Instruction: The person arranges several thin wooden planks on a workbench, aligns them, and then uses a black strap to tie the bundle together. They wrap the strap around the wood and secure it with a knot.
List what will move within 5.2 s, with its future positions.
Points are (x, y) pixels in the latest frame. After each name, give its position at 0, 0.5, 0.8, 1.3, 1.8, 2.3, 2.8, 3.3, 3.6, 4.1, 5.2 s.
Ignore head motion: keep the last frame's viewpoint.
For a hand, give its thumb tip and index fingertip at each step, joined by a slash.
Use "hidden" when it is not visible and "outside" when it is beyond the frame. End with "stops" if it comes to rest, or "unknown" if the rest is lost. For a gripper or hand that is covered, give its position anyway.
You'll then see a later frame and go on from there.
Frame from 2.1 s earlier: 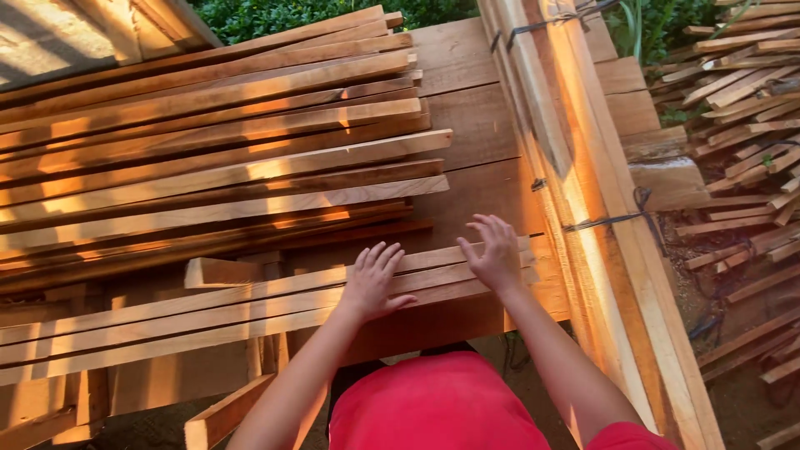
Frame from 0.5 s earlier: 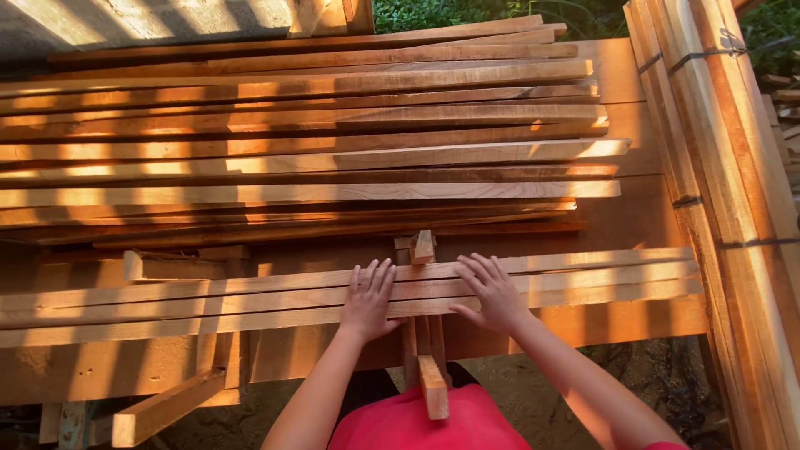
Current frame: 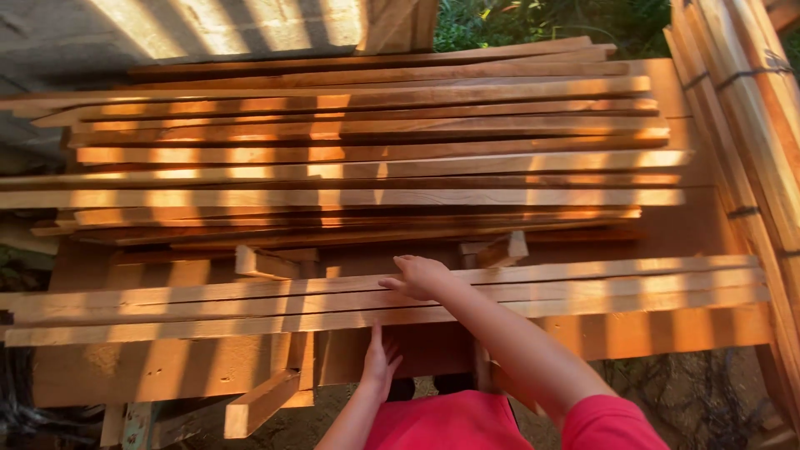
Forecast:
bundle of thin wooden planks: (375, 300) (360, 303) (372, 300) (380, 300) (374, 299) (363, 303) (357, 302) (363, 299) (362, 300) (367, 300) (369, 300)
left hand: (374, 325)/(385, 327) (350, 312)/(376, 309) (351, 311)/(372, 321) (345, 301)/(364, 305) (345, 295)/(358, 295) (335, 304)/(356, 303) (311, 305)/(325, 300) (307, 301)/(320, 297) (307, 302)/(324, 303) (356, 332)/(358, 337) (374, 328)/(381, 276)
right hand: (382, 284)/(400, 260) (349, 290)/(393, 291) (365, 263)/(373, 261) (444, 303)/(432, 310) (400, 309)/(394, 337) (379, 294)/(399, 275) (349, 293)/(368, 287) (345, 293)/(367, 282) (340, 296)/(369, 283) (370, 312)/(379, 290) (404, 332)/(401, 266)

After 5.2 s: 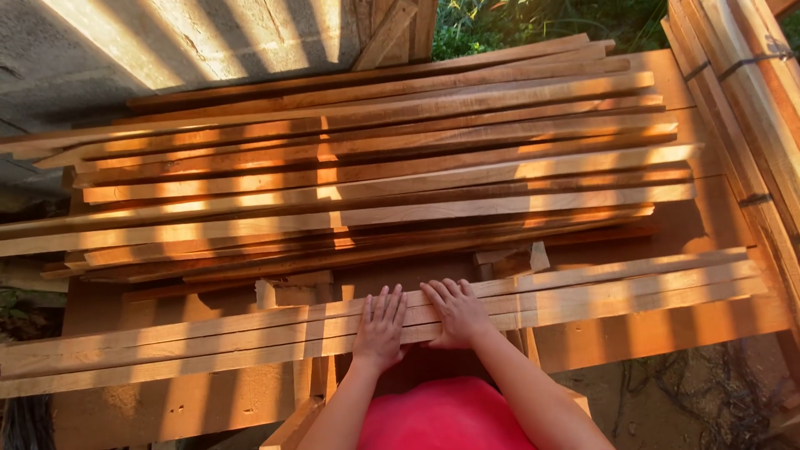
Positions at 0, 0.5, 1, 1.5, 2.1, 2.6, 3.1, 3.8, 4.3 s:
left hand: (400, 346)/(404, 295) (400, 335)/(403, 295) (400, 332)/(403, 293) (401, 339)/(406, 295) (398, 372)/(389, 330) (410, 374)/(388, 327) (404, 373)/(388, 329) (253, 364)/(227, 334) (243, 367)/(221, 335)
right hand: (433, 351)/(424, 284) (405, 284)/(437, 295) (415, 287)/(427, 290) (417, 296)/(426, 277) (414, 349)/(432, 300) (416, 349)/(433, 301) (414, 348)/(433, 302) (267, 357)/(271, 334) (273, 362)/(274, 323)

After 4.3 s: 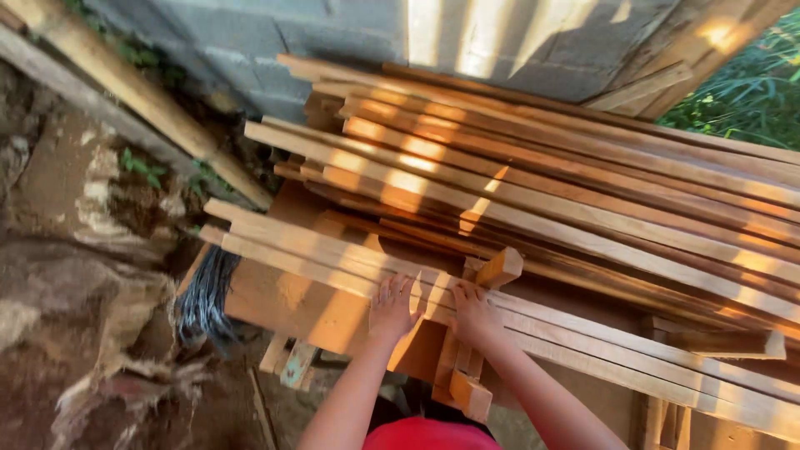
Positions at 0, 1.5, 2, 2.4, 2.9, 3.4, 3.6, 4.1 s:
black strap: hidden hidden (223, 284) (237, 296) (235, 314) (267, 255) (325, 255) (422, 283)
left hand: (420, 315)/(410, 279) (210, 282)/(205, 276) (199, 284)/(201, 285) (202, 275)/(208, 282) (217, 272)/(225, 277) (276, 267)/(283, 270) (333, 274)/(341, 279) (383, 282)/(364, 301)
right hand: (446, 323)/(455, 290) (217, 278)/(224, 271) (219, 268)/(233, 270) (232, 297)/(239, 296) (240, 332)/(257, 322) (256, 264)/(273, 268) (315, 249)/(320, 260) (421, 270)/(426, 266)

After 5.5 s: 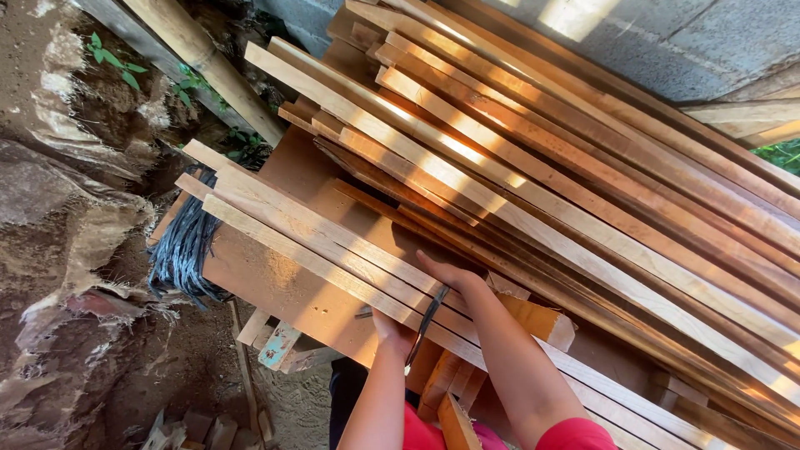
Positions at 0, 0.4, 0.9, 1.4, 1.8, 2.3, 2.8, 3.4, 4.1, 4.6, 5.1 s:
black strap: (431, 312) (441, 333) (451, 341) (433, 293) (434, 303) (432, 291) (426, 296) (428, 305) (446, 291) (457, 313) (450, 319)
left hand: (379, 306)/(399, 305) (392, 324)/(407, 345) (393, 333)/(403, 354) (418, 332)/(422, 322) (446, 324)/(446, 320) (448, 292)/(440, 303) (446, 302)/(438, 311) (446, 301)/(439, 301) (434, 344)/(433, 353) (451, 355)/(445, 369) (483, 270)/(466, 281)
right hand: (420, 248)/(432, 268) (441, 285)/(431, 279) (470, 341)/(454, 314) (447, 315)/(444, 310) (443, 313)/(441, 310) (450, 297)/(446, 279) (445, 302)/(444, 290) (448, 308)/(449, 302) (452, 297)/(450, 289) (457, 296)/(446, 279) (452, 308)/(459, 313)

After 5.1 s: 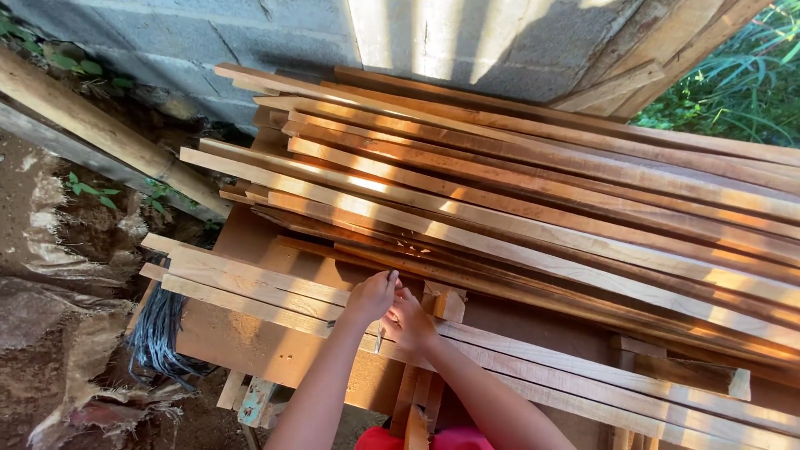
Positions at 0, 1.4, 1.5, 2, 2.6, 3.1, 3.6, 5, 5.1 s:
black strap: (381, 325) (382, 307) (381, 308) (381, 317) (382, 316) (381, 319) (385, 308) (388, 304) (389, 302)
left hand: (396, 274)/(393, 289) (382, 307)/(383, 312) (383, 308)/(385, 315) (382, 305)/(381, 317) (383, 304)/(380, 312) (383, 304)/(379, 311) (385, 302)/(382, 320) (383, 298)/(388, 313) (384, 310)/(394, 319)
right hand: (381, 315)/(388, 318) (387, 307)/(377, 299) (391, 309)/(379, 301) (392, 314)/(388, 311) (393, 314)/(388, 307) (386, 312)/(381, 304) (386, 291)/(384, 291) (387, 292)/(393, 305) (392, 289)/(388, 301)

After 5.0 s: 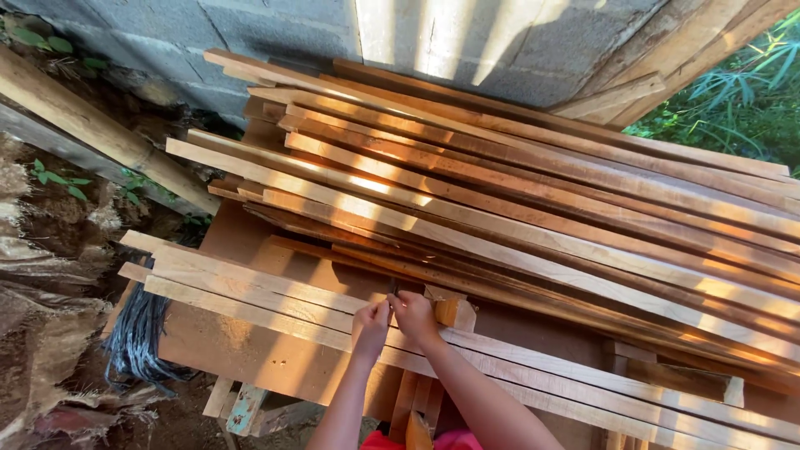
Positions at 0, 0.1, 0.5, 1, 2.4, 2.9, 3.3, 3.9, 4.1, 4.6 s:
left hand: (387, 304)/(391, 319) (388, 317)/(397, 326) (389, 336)/(396, 355) (390, 338)/(396, 356) (384, 343)/(386, 363) (383, 347)/(387, 366) (386, 342)/(391, 355) (402, 323)/(398, 340) (391, 321)/(393, 342) (398, 300)/(407, 321)
right hand: (389, 298)/(395, 310) (393, 294)/(389, 306) (394, 295)/(388, 301) (390, 293)/(388, 302) (397, 281)/(391, 294) (401, 283)/(393, 295) (393, 299)/(392, 312) (392, 287)/(389, 295) (394, 285)/(390, 295) (394, 289)/(396, 297)

